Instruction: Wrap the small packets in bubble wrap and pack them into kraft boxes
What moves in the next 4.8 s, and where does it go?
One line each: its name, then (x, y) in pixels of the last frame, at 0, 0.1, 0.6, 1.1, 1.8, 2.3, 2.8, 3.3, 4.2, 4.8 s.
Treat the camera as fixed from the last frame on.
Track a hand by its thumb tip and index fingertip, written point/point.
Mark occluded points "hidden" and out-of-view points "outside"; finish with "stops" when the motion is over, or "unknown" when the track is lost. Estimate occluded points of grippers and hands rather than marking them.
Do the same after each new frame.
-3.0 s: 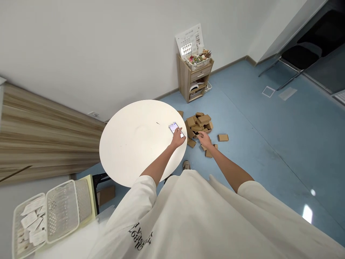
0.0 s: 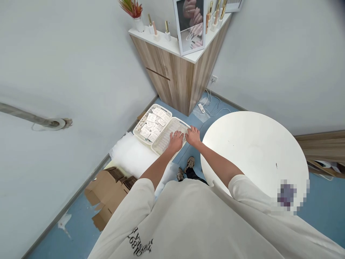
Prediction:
clear hinged plastic case: hidden hidden hidden (182, 134) (189, 133) (212, 154) (230, 172) (242, 178) stops
left hand: (181, 140)/(184, 134) (180, 140)/(184, 135) (178, 144)/(183, 135) (178, 145)/(183, 136) (178, 146)/(183, 138) (196, 161)/(202, 153) (228, 175)/(231, 167) (241, 186)/(242, 176) (239, 185)/(239, 179) (241, 180)/(241, 174)
right hand: (187, 134)/(188, 131) (187, 134)/(187, 131) (185, 134)/(184, 133) (183, 135)/(182, 134) (192, 134)/(191, 130) (220, 163)/(218, 157) (239, 181)/(236, 176) (248, 191)/(246, 182) (245, 190)/(243, 181) (250, 186)/(248, 181)

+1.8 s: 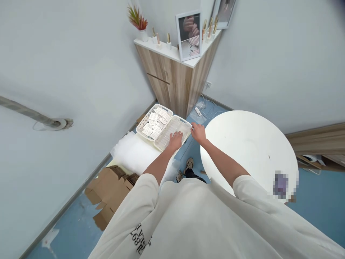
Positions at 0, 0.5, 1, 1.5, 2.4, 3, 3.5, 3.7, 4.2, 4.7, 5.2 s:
clear hinged plastic case: (189, 129) (211, 148) (229, 164) (240, 170) (237, 169) stops
left hand: (179, 141)/(184, 134) (197, 153)/(203, 147) (227, 167)/(230, 159) (240, 177)/(240, 169) (238, 177)/(238, 171) (239, 171)/(239, 167) (239, 167)/(239, 165) (239, 167)/(239, 165) (238, 167)/(238, 164) (234, 173)/(235, 167) (236, 177)/(237, 171)
right hand: (193, 129)/(191, 125) (219, 154)/(217, 149) (237, 171)/(235, 167) (247, 181)/(244, 174) (244, 181)/(241, 174) (248, 176)/(245, 172) (250, 173)/(244, 173) (249, 173)/(245, 172) (250, 177)/(245, 174) (249, 173)/(247, 166) (245, 180)/(241, 174)

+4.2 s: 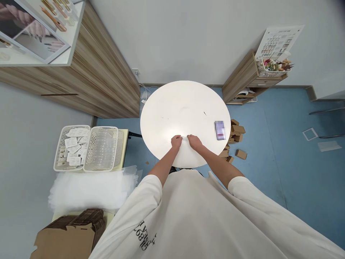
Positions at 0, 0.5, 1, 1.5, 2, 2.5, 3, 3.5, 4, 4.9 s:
small white card of press-on nails: hidden hidden hidden hidden hidden hidden (79, 147) (79, 144) (60, 164) (149, 136)
left hand: (181, 139)/(181, 136) (181, 146)/(181, 140) (182, 149)/(183, 143) (174, 146)/(174, 141) (141, 150)/(141, 145) (92, 162)/(93, 156) (81, 149)/(81, 144) (81, 146)/(82, 141) (62, 163)/(65, 155) (153, 141)/(150, 129)
right hand: (191, 141)/(188, 141) (191, 138)/(189, 133) (190, 146)/(188, 142) (188, 142)/(185, 138) (160, 142)/(155, 140) (115, 154)/(111, 154) (100, 153)/(97, 153) (99, 151)/(96, 151) (85, 159)/(79, 152) (150, 137)/(153, 133)

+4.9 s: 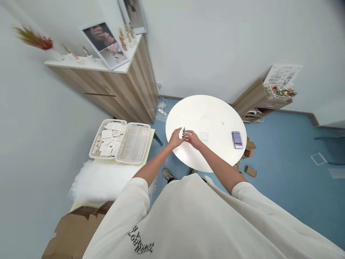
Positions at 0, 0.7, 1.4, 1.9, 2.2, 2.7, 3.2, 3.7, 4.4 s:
small white card of press-on nails: (183, 133) (210, 140) (209, 143) (207, 143) (207, 142) (206, 142) stops
left hand: (184, 138)/(182, 128) (209, 145)/(207, 138) (203, 149)/(200, 142) (203, 148)/(200, 142) (203, 147)/(201, 142) (202, 139)/(200, 134) (202, 139)/(202, 133) (201, 144)/(202, 138) (198, 154)/(203, 148)
right hand: (185, 134)/(186, 132) (213, 141)/(213, 141) (211, 146)/(211, 148) (210, 146)/(210, 146) (210, 146)/(209, 146) (210, 139)/(209, 135) (210, 138)/(210, 133) (210, 145)/(209, 138) (210, 154)/(206, 146)

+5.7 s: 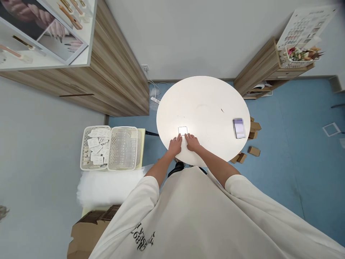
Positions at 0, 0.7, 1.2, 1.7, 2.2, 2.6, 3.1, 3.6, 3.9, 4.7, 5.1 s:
bubble wrap sheet: hidden hidden hidden hidden hidden (138, 189) (154, 175) (190, 155) (207, 147) (207, 142) (203, 137)
left hand: (179, 146)/(183, 137) (175, 155)/(178, 144) (172, 177)/(170, 167) (148, 198)/(144, 187) (138, 202)/(135, 192) (133, 210)/(128, 199) (156, 210)/(159, 199) (186, 178)/(190, 168) (201, 166)/(204, 157) (205, 158)/(209, 151) (199, 150)/(202, 141)
right hand: (189, 145)/(185, 134) (191, 152)/(189, 141) (187, 163)/(183, 159) (161, 182)/(159, 178) (148, 193)/(146, 189) (135, 189)/(137, 178) (158, 172)/(157, 164) (200, 151)/(197, 148) (221, 145)/(218, 142) (217, 144)/(214, 141) (211, 136)/(208, 130)

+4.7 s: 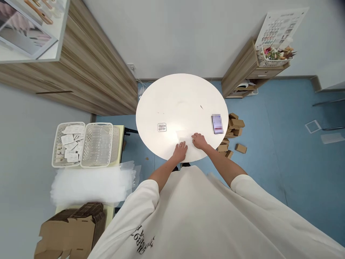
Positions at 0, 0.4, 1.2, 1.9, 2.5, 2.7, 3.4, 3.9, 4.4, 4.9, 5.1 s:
clear hinged plastic case: (162, 127) (162, 127) (162, 127) (163, 128) (183, 130) (182, 131) (182, 134) (181, 134) (183, 134) (182, 138) (180, 140)
small white card of press-on nails: (162, 127) (162, 127) (162, 127) (163, 128) (183, 130) (183, 131) (182, 134) (182, 133) hidden hidden hidden
bubble wrap sheet: (188, 139) (184, 134) (182, 135) (181, 136) (181, 136) (181, 136) (181, 138) (180, 136) (182, 136) (181, 139) (180, 140)
left hand: (183, 154)/(187, 147) (177, 146)/(181, 137) (175, 147)/(179, 140) (159, 132)/(163, 127) (180, 135)/(183, 129) (180, 134)/(183, 130) (179, 138)/(182, 134) (176, 139)/(180, 135) (178, 140)/(183, 136) (179, 142)/(182, 138) (178, 143)/(181, 139)
right hand: (194, 140)/(192, 137) (189, 133)/(188, 126) (187, 138)/(184, 131) (187, 143)/(184, 135) (191, 144)/(188, 139) (191, 145)/(189, 141) (189, 145)/(187, 145) (187, 134)/(188, 135) (189, 133)/(189, 131) (186, 141)/(182, 137) (184, 142)/(181, 140)

